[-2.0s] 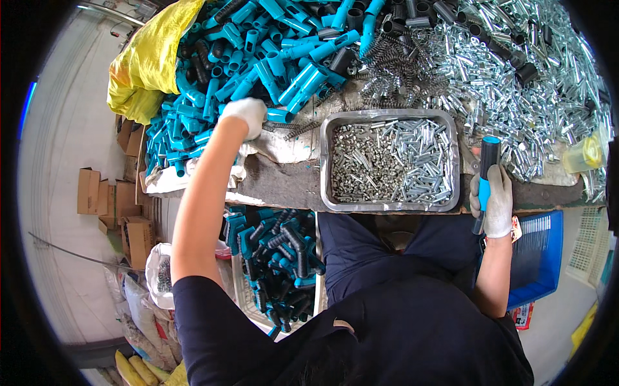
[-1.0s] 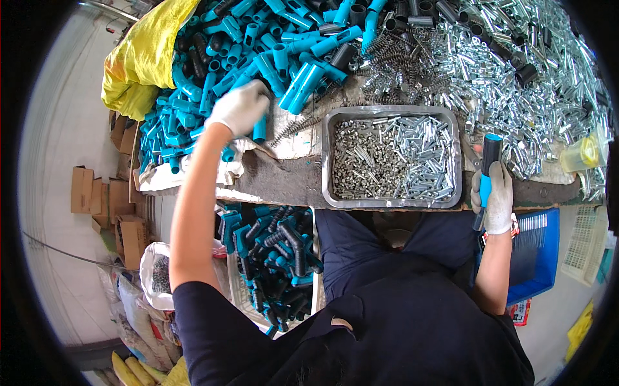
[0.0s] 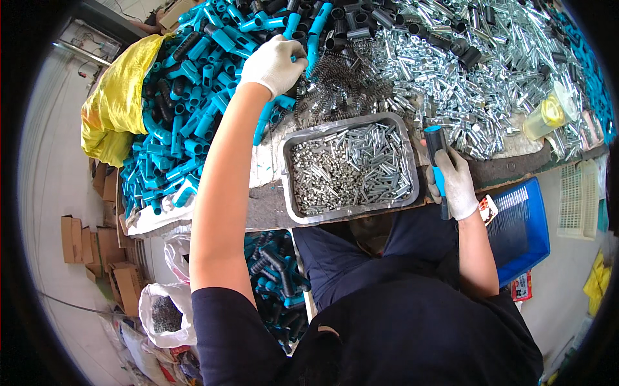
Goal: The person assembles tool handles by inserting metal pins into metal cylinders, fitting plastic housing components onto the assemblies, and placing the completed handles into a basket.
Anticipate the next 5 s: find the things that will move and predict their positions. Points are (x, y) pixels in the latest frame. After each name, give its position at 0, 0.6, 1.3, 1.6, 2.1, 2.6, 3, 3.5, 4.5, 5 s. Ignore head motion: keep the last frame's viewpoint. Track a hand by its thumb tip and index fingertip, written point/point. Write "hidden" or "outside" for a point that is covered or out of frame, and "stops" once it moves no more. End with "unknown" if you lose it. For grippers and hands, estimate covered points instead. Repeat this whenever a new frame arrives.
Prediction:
teal and black tube assembly with metal end: (438, 170) (418, 166) (400, 174) (384, 165) (385, 177) (381, 206) (387, 211) (373, 202) (396, 232) (404, 203)
teal pistol-grip handle with black ribbed pad: hidden hidden hidden hidden (292, 111) (321, 164) (337, 163) (322, 164) (319, 163) (334, 134)
long coil spring: (304, 84) (357, 76) hidden hidden hidden hidden hidden hidden hidden hidden
left hand: (304, 60)/(298, 55) (332, 67)/(341, 67) (239, 43)/(235, 47) (173, 85)/(170, 68) (285, 124)/(283, 92) (336, 149)/(307, 143) (357, 157)/(330, 133) (337, 143)/(300, 147) (231, 128)/(288, 130) (281, 80)/(337, 88)
right hand: (436, 151)/(426, 150) (410, 154)/(405, 158) (391, 175)/(391, 170) (367, 170)/(369, 163) (371, 186)/(374, 171) (368, 215)/(374, 194) (377, 217)/(373, 210) (362, 212)/(372, 188) (405, 208)/(348, 233) (397, 197)/(369, 206)

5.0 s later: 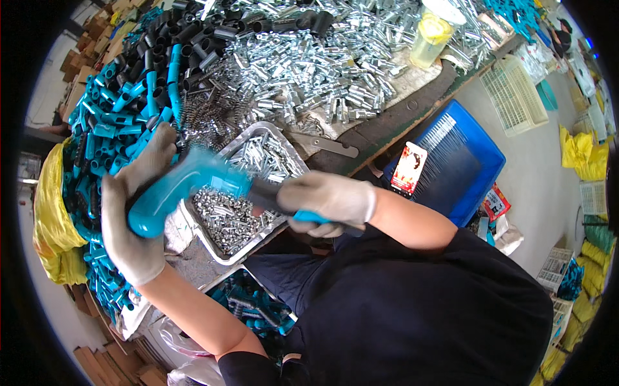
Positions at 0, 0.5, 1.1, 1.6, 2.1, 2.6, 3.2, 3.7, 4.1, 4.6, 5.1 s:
teal and black tube assembly with metal end: (295, 207) (284, 231) (296, 187) (290, 233) (276, 190) (338, 162) (342, 172) (320, 200) (322, 206) (325, 190) (322, 199)
teal pistol-grip handle with black ribbed pad: (182, 188) (200, 213) (232, 123) (250, 103) (243, 82) (408, 113) (422, 125) (399, 137) (403, 133) (392, 124) (350, 88)
threaded metal end fitting: hidden hidden hidden hidden hidden hidden (171, 159) (246, 249) (257, 252) (259, 253) hidden
left hand: (112, 175)/(164, 145) (151, 144)/(188, 128) (212, 122)/(229, 98) (191, 105)/(247, 83) (215, 75)/(244, 63) (177, 147)/(180, 143) (163, 171)/(167, 165) (259, 246)/(255, 235) (248, 248)/(270, 257) (267, 252)/(265, 243) (323, 282)/(331, 287)
right hand: (279, 208)/(265, 226) (283, 230)/(281, 235) (301, 199)/(300, 177) (301, 261)/(293, 245) (288, 234)/(291, 234) (315, 182)/(297, 186) (303, 209)/(290, 191) (286, 237)/(274, 221) (287, 244)/(273, 229) (288, 231)/(276, 219) (298, 245)/(294, 238)

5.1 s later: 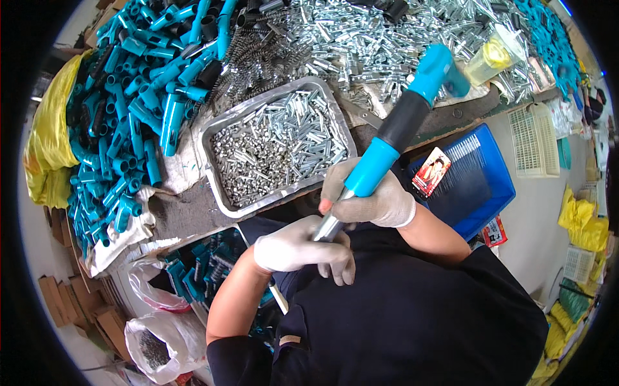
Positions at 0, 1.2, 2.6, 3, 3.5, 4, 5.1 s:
teal and black tube assembly with metal end: (372, 167) (362, 158) (376, 145) (380, 154) (350, 221) (323, 197) hidden
teal pistol-grip handle with black ribbed pad: (435, 72) (422, 47) (411, 37) (408, 60) (454, 212) (344, 193) hidden
left hand: (353, 254)/(350, 263) (344, 226)/(333, 239) (364, 217)/(353, 229) (372, 224)/(356, 239) (329, 230)/(326, 227) (288, 196)/(285, 189) (290, 212)/(291, 208)
right hand: (334, 208)/(330, 200) (323, 199)/(326, 194) (337, 180)/(342, 185) (345, 184)/(347, 187) (373, 214)/(352, 196) (340, 205)/(347, 196) (305, 207)/(304, 201)

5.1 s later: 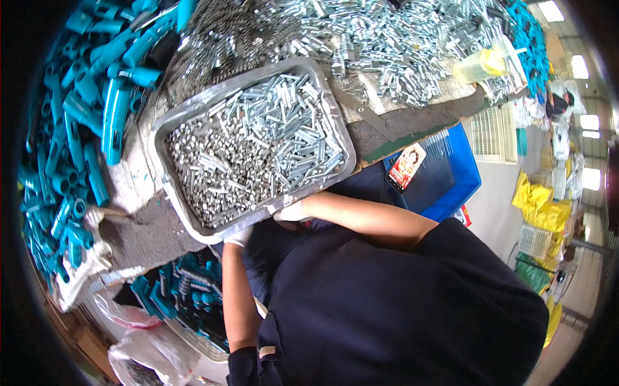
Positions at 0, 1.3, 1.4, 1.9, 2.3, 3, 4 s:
teal and black tube assembly with metal end: hidden hidden hidden (268, 282) (181, 321) (185, 322) outside
teal pistol-grip handle with black ribbed pad: hidden hidden hidden (183, 355) hidden hidden outside
left hand: (243, 219)/(242, 213) (297, 232)/(295, 222) (302, 231)/(293, 219) outside/(184, 356) (124, 360)/(103, 324) (143, 317)/(189, 345) (182, 384)/(180, 381)
right hand: (263, 216)/(259, 208) (264, 230)/(263, 225) (266, 212)/(262, 209) (271, 263)/(280, 254) (248, 277)/(255, 259) (295, 356)/(321, 328) (288, 250)/(286, 248)

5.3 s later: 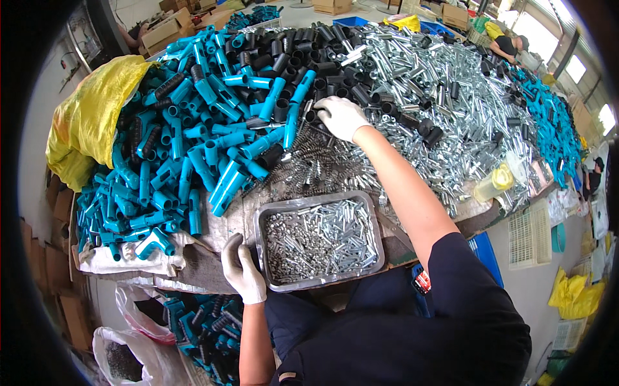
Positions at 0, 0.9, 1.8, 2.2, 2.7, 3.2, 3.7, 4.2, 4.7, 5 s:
hollow metal cylinder: hidden hidden hidden (352, 215) (312, 299) (328, 279) (298, 267) (274, 257) (270, 253) (291, 260)
slotted metal inner tube: hidden hidden hidden (339, 245) (377, 263) (347, 277) (377, 298) hidden hidden hidden
left hand: (241, 247)/(239, 239) (242, 251)/(242, 242) (239, 246)/(239, 239) (312, 265)/(307, 243) (320, 308)/(313, 296) (338, 290)/(335, 277) (342, 307)/(359, 283) (268, 247)/(277, 250) (269, 248)/(274, 251) (264, 250)/(255, 246)
right hand: (321, 113)/(317, 106) (341, 113)/(338, 107) (375, 79)/(384, 78) (353, 240)/(354, 221) (370, 241)/(362, 251) (362, 273)/(334, 256) (370, 300)/(372, 302) (478, 260)/(475, 261) (467, 253)/(472, 250) (472, 251)/(472, 250)

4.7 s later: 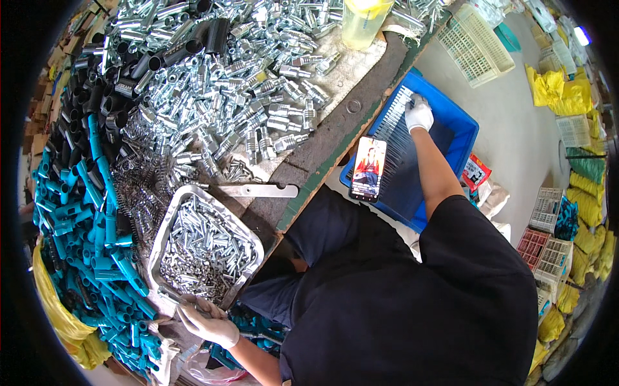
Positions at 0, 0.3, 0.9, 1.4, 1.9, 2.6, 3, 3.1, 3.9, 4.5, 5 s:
hollow metal cylinder: (186, 302) (198, 300) (229, 293) (224, 297) (224, 287) (229, 279) (219, 277) (212, 280) (216, 277) (215, 284) (214, 282)
slotted metal inner tube: hidden hidden hidden (215, 278) (224, 276) (228, 268) (217, 265) (209, 268) stops
long metal pin with thick head: hidden hidden (359, 151) (228, 266) (228, 230) (219, 249) (208, 245) (203, 244) (200, 243) (204, 251) (210, 259)
left hand: (178, 303)/(189, 295) (181, 302)/(181, 295) (239, 282)/(233, 274) (238, 298)/(241, 299) (224, 301)/(234, 298) (231, 297)/(239, 294) (223, 297)/(235, 293) (216, 298)/(233, 302) (218, 297)/(234, 300) (213, 297)/(233, 305) (211, 294)/(232, 304)
right hand: (409, 104)/(413, 98) (413, 98)/(414, 97) (368, 151)/(353, 148) (234, 280)/(220, 254) (235, 198)/(231, 195) (219, 241)/(212, 235) (198, 225)/(199, 222) (195, 228)/(197, 222) (191, 231)/(194, 227) (203, 256)/(202, 251) (208, 255)/(207, 258)

